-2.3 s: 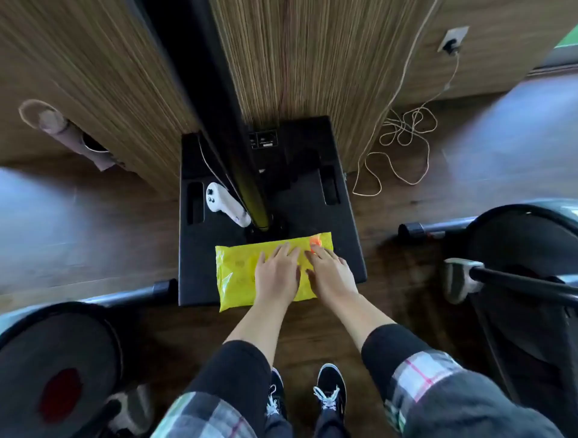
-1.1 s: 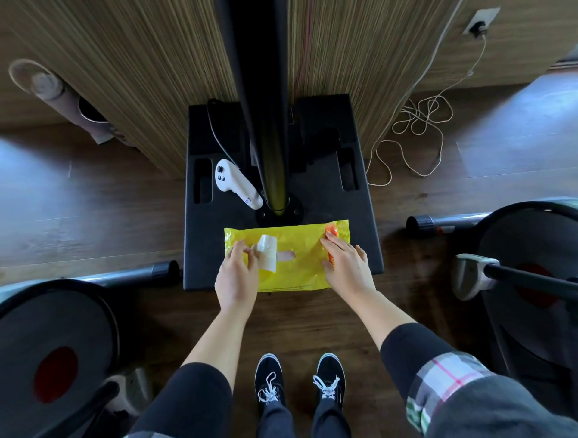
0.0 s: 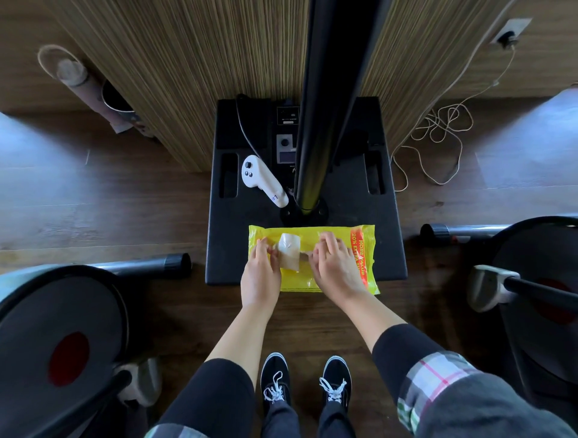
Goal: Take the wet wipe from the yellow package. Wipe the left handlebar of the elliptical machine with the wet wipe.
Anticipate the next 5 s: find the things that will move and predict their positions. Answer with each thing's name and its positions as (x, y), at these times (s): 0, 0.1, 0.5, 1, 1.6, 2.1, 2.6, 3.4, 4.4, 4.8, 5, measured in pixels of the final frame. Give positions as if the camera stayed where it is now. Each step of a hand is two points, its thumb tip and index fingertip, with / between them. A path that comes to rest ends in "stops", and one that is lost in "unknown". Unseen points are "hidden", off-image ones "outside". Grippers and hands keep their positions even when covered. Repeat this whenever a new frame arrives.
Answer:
white wet wipe: (304, 256) (309, 255) (312, 255) (353, 232) (355, 248) (353, 248) (342, 251) (68, 202) outside outside outside
left hand: (272, 251)/(264, 238) (271, 250)/(265, 238) (273, 249)/(271, 245) (273, 249)/(273, 249) (332, 268)/(334, 250) (332, 267)/(334, 250) (290, 283)/(278, 259) outside outside outside outside
right hand: (313, 254)/(320, 256) (314, 252)/(318, 255) (323, 255)/(318, 258) (365, 240)/(359, 237) (360, 252)/(363, 241) (357, 256)/(354, 249) (351, 258)/(344, 263) (20, 207)/(6, 208) outside outside outside

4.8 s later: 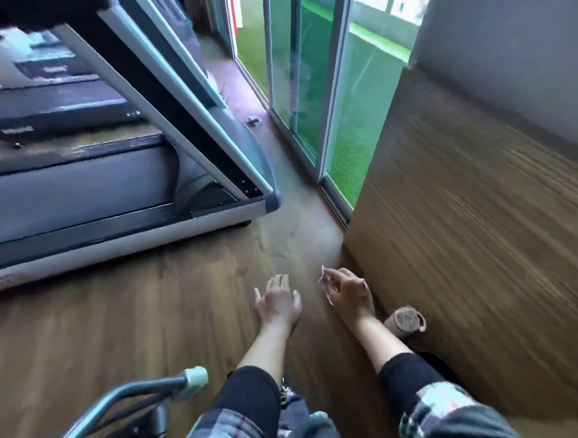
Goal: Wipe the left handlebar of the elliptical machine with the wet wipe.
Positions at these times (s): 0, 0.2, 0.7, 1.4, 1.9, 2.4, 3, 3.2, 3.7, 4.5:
white wet wipe: (324, 281) (281, 232) (181, 186) (59, 203) outside outside outside outside outside hidden
left hand: (294, 290)/(285, 273) (253, 247)/(243, 237) (167, 208)/(159, 210) (50, 221)/(47, 232) outside outside outside outside outside unknown
right hand: (323, 278)/(322, 275) (280, 234)/(280, 231) (181, 186)/(179, 186) (54, 200)/(50, 205) outside outside outside outside outside unknown

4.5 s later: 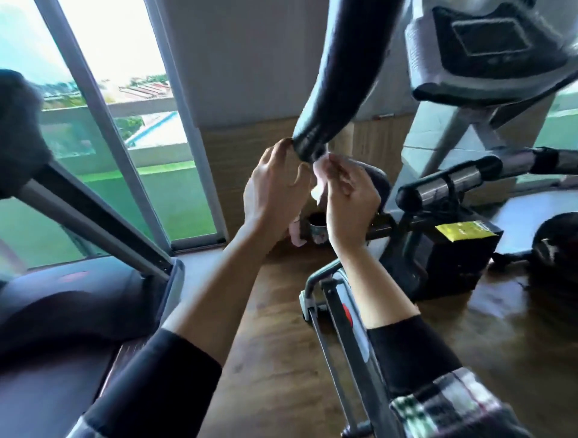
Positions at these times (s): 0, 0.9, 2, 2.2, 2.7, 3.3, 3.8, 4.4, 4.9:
white wet wipe: (320, 179) (317, 163) (337, 140) (346, 130) (360, 120) (386, 34) (386, 10) outside outside
left hand: (305, 160)/(299, 143) (310, 144)/(308, 105) (329, 109)/(298, 30) (327, 104)/(298, 22) (337, 84)/outside (378, 7)/outside outside outside outside
right hand: (327, 162)/(328, 158) (321, 154)/(332, 133) (348, 125)/(365, 102) (358, 118)/(370, 91) (370, 102)/(378, 67) (391, 47)/outside (411, 21)/outside (412, 4)/outside outside

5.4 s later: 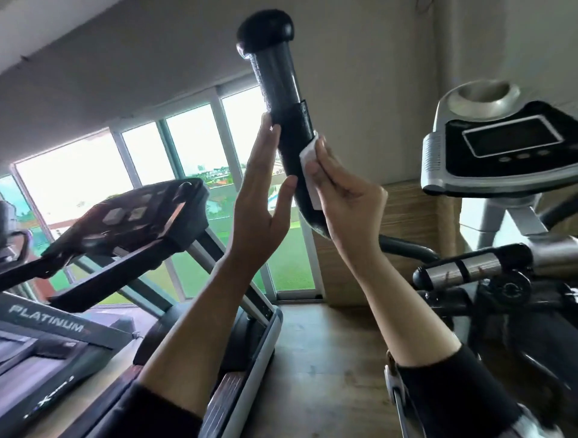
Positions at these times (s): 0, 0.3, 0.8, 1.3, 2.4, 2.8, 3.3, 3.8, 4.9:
white wet wipe: (310, 170) (307, 165) (307, 171) (311, 197) (330, 239) (331, 240) (326, 243) (330, 246) (323, 241)
left hand: (287, 173)/(267, 132) (286, 174)/(265, 134) (292, 182)/(273, 136) (296, 193)/(281, 152) (312, 226)/(301, 196) (314, 226)/(311, 200) (316, 227)/(321, 208) (324, 227)/(331, 213) (322, 224)/(332, 213)
right hand: (312, 167)/(323, 144) (308, 164)/(325, 139) (306, 174)/(323, 152) (307, 201)/(325, 180) (332, 239)/(341, 230) (338, 243)/(341, 233) (332, 245)/(342, 237) (334, 245)/(346, 240) (327, 244)/(327, 238)

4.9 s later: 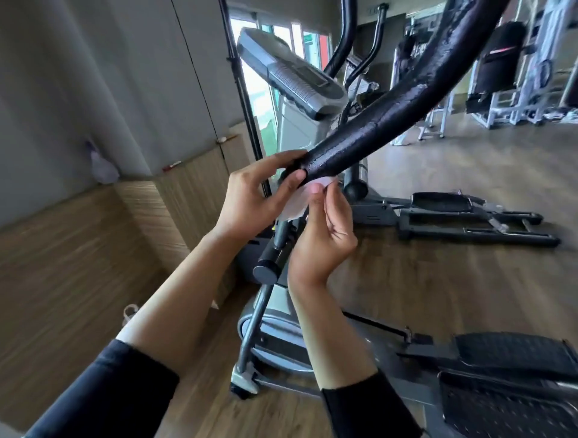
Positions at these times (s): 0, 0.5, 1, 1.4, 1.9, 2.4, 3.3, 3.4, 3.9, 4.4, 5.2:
white wet wipe: (302, 198) (303, 188) (317, 176) (318, 171) (328, 164) (357, 146) (419, 94) (410, 108) (441, 69) (476, 0) outside
left hand: (300, 169)/(298, 148) (294, 168)/(306, 150) (296, 164)/(308, 148) (298, 164)/(310, 145) (299, 163)/(312, 146) (310, 152)/(329, 135) (358, 116)/(383, 85) (363, 112)/(390, 77) (385, 98)/(413, 53) (395, 85)/(425, 37) (406, 76)/(437, 8)
right hand: (317, 194)/(330, 179) (316, 180)/(335, 177) (322, 180)/(339, 164) (317, 175)/(339, 159) (326, 170)/(351, 154) (351, 154)/(386, 136) (417, 105)/(463, 65) (406, 118)/(446, 81) (446, 75)/(485, 29) (490, 4)/outside outside

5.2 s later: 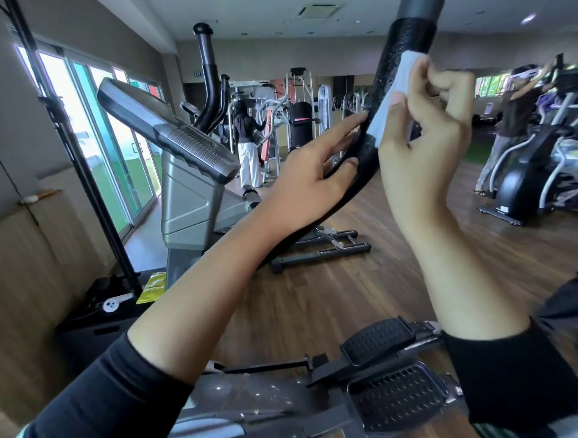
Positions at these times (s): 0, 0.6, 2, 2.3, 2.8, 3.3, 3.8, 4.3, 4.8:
white wet wipe: (396, 93) (388, 67) (369, 100) (381, 67) (340, 150) (317, 179) (285, 209) (266, 230) (262, 214)
left hand: (346, 161)/(357, 114) (349, 164)/(360, 118) (313, 194)/(332, 162) (291, 204)/(315, 172) (255, 226)/(292, 194) (243, 242)/(277, 207) (238, 248)/(262, 214) (231, 249)/(255, 219) (221, 246)/(238, 226)
right hand: (410, 98)/(423, 57) (388, 72)/(394, 30) (375, 120)/(372, 92) (379, 92)/(385, 60) (333, 160)/(343, 145) (314, 185)/(325, 169) (279, 216)/(291, 195) (260, 232)/(272, 227) (254, 212)/(272, 202)

